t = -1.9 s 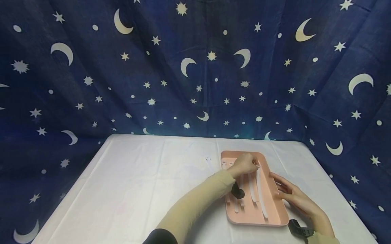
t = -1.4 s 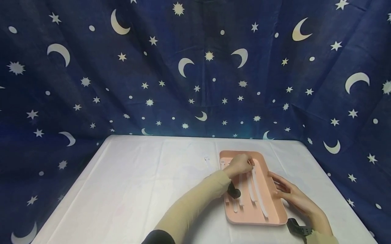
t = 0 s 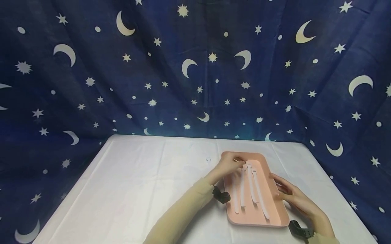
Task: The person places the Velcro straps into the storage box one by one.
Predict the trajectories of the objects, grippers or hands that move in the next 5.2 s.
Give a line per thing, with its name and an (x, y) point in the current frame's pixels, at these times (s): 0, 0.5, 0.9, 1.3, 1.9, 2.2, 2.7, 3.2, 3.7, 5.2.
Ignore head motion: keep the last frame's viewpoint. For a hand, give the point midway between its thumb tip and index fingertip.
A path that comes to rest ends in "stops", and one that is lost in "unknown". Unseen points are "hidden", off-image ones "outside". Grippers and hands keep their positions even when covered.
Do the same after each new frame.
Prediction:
white Velcro strap: (211, 166) (211, 166) (211, 166) (211, 166) (211, 166) (211, 166) (211, 166) (211, 166) (211, 166) (212, 180)
left hand: (247, 162) (239, 158) (230, 155) (220, 150) (212, 148) (210, 149) (208, 151) (206, 153) stops

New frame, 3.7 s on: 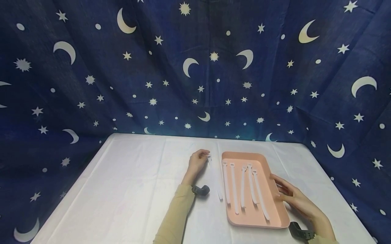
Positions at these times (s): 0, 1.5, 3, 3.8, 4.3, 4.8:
white Velcro strap: (216, 180) (215, 183) (220, 182) (228, 187) (248, 191) (261, 190)
left hand: (209, 155) (209, 155) (216, 147) (227, 150) (243, 153) (258, 154)

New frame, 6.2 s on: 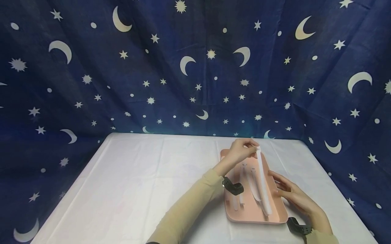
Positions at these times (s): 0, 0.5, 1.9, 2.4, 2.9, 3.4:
left hand: (260, 148) (267, 146) (263, 158) (259, 160) (258, 158) (254, 157)

